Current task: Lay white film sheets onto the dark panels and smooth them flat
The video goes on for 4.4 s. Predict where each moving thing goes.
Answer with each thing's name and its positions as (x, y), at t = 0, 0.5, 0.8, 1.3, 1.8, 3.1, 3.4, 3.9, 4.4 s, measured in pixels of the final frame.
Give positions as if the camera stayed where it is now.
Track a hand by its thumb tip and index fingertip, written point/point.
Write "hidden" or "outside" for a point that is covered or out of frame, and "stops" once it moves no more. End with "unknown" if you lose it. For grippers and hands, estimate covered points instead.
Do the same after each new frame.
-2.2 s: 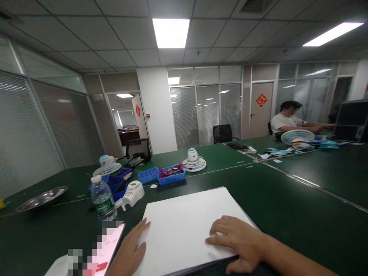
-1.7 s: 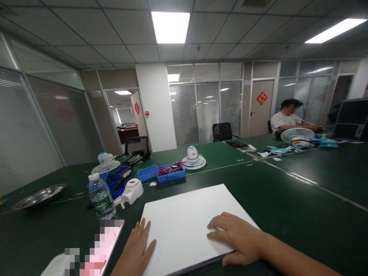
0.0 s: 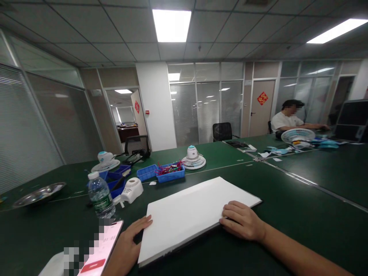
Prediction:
dark flat display panel: (193, 214) (239, 211) (288, 203) (300, 194) (301, 191) (193, 236) stops
opaque white film sheet: (193, 212) (238, 201) hidden hidden hidden (309, 188) (301, 193) (208, 204) (195, 218)
left hand: (149, 234)/(152, 220) (145, 232)/(147, 216) (143, 233)/(145, 218) (138, 234)/(141, 221) (137, 235)/(140, 221) (153, 240)/(154, 224) (155, 238)/(155, 223) (155, 220)/(157, 215) (144, 214)/(147, 208)
right hand: (226, 223)/(221, 221) (268, 203)/(261, 197) (297, 187)/(295, 183) (293, 175)/(289, 175) (295, 162)/(294, 163) (280, 187)/(290, 189) (279, 194)/(277, 196) (224, 223)/(220, 224) (222, 242)/(216, 240)

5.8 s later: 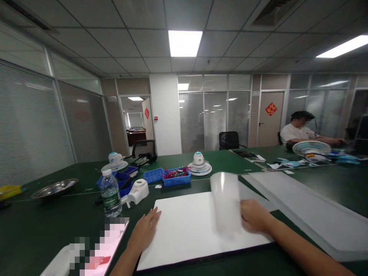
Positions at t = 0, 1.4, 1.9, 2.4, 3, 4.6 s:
glossy translucent film sheet: (233, 203) (205, 226) (202, 224) hidden hidden hidden
frosted translucent film sheet: (308, 205) (308, 205) (310, 207) (223, 216) (204, 223) hidden
frosted translucent film sheet: hidden hidden hidden (309, 210) (309, 210) (215, 219)
left hand: (159, 214)/(162, 212) (157, 226)/(161, 210) (162, 223)/(161, 211) (155, 220)/(157, 210) (160, 224)/(155, 207) (157, 215)/(158, 210)
right hand: (243, 217)/(240, 215) (273, 197)/(285, 192) (269, 196)/(270, 200) (238, 247)/(226, 240) (229, 258)/(219, 243) (230, 246)/(215, 227)

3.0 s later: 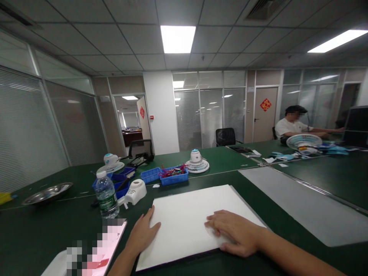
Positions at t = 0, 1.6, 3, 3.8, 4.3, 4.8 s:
dark flat display panel: (200, 222) (200, 222) (200, 222) (200, 222) (200, 219) (199, 210)
opaque white film sheet: (199, 222) (199, 222) (199, 222) (199, 222) (199, 219) (199, 206)
frosted translucent film sheet: (302, 201) (212, 215) (201, 221) (199, 220) (199, 218) (199, 205)
left hand: (158, 223)/(153, 207) (154, 214)/(155, 209) (154, 224)/(157, 212) (156, 225)/(157, 212) (153, 220)/(158, 211) (157, 223)/(159, 210)
right hand: (227, 252)/(216, 238) (228, 240)/(212, 222) (217, 267)/(199, 231) (219, 259)/(203, 227) (217, 253)/(203, 247) (233, 226)/(217, 217)

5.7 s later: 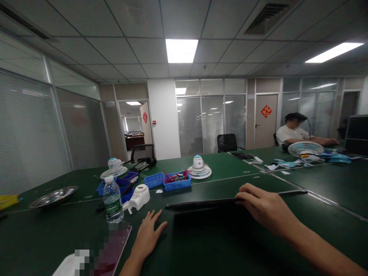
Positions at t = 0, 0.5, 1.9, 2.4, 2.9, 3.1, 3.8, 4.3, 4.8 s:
dark flat display panel: (227, 207) (295, 209) (208, 234) (203, 229) stops
frosted translucent film sheet: hidden hidden (309, 213) (309, 213) (307, 217) (301, 216) (211, 231) (201, 227) (201, 230)
left hand: (165, 222)/(160, 211) (165, 224)/(160, 217) (164, 223)/(163, 217) (164, 225)/(162, 215) (162, 222)/(160, 217) (162, 222)/(161, 217) (168, 227)/(161, 216) (167, 225)/(163, 218) (163, 224)/(165, 219)
right hand: (242, 200)/(236, 198) (284, 186)/(285, 186) (226, 267)/(222, 250) (261, 200)/(269, 195) (262, 201)/(262, 203) (255, 200)/(259, 204) outside/(195, 255) (258, 199)/(261, 189) (263, 202)/(264, 202)

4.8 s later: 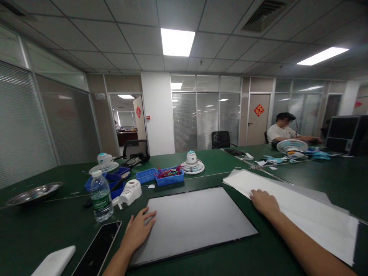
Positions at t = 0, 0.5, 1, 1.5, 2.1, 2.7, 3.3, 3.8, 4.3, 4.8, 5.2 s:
opaque white film sheet: (290, 207) (290, 207) (290, 207) (290, 207) (290, 207) (290, 207) (290, 207) (284, 205) (204, 214) (194, 217) (194, 218)
glossy translucent film sheet: hidden hidden (290, 204) (290, 204) (286, 206) (205, 216) (193, 221) (191, 221) hidden hidden hidden
frosted translucent film sheet: (290, 203) (288, 205) (229, 211) (195, 222) (192, 220) hidden hidden hidden hidden hidden hidden
left hand: (153, 218)/(156, 213) (153, 218)/(154, 214) (150, 210)/(151, 211) (154, 219)/(152, 210) (155, 218)/(152, 211) (149, 213)/(152, 211) (148, 223)/(151, 210) (150, 220)/(151, 211) (154, 215)/(152, 211) (150, 219)/(151, 210) (149, 218)/(152, 210)
right hand: (252, 195)/(253, 195) (248, 194)/(250, 195) (214, 213)/(214, 215) (212, 218)/(205, 206) (246, 196)/(248, 196) (203, 236)/(202, 236) (244, 196)/(247, 187) (245, 194)/(246, 197) (200, 247)/(199, 245) (210, 256)/(199, 226) (209, 254)/(196, 230)

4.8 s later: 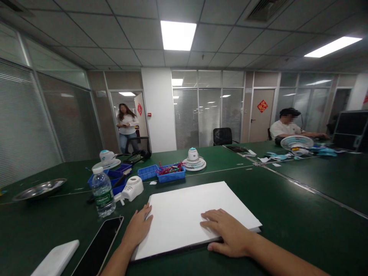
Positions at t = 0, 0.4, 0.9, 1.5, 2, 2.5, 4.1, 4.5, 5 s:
dark flat display panel: (195, 219) (195, 219) (195, 219) (196, 214) (198, 208) (198, 206) (270, 189) (269, 194) (246, 224)
opaque white film sheet: (194, 215) (195, 216) (195, 217) (196, 211) (198, 205) (197, 205) hidden hidden (292, 178)
left hand: (150, 216)/(152, 207) (150, 215)/(153, 206) (153, 215)/(154, 207) (150, 212)/(154, 207) (158, 221)/(159, 206) (155, 217)/(154, 202) unknown
right hand: (212, 254)/(200, 224) (210, 253)/(197, 228) (209, 252)/(200, 235) (216, 243)/(208, 241) (227, 222)/(219, 220) (220, 212)/(214, 210) (255, 168)/(254, 169) (253, 164)/(250, 162) (229, 202)/(215, 195)

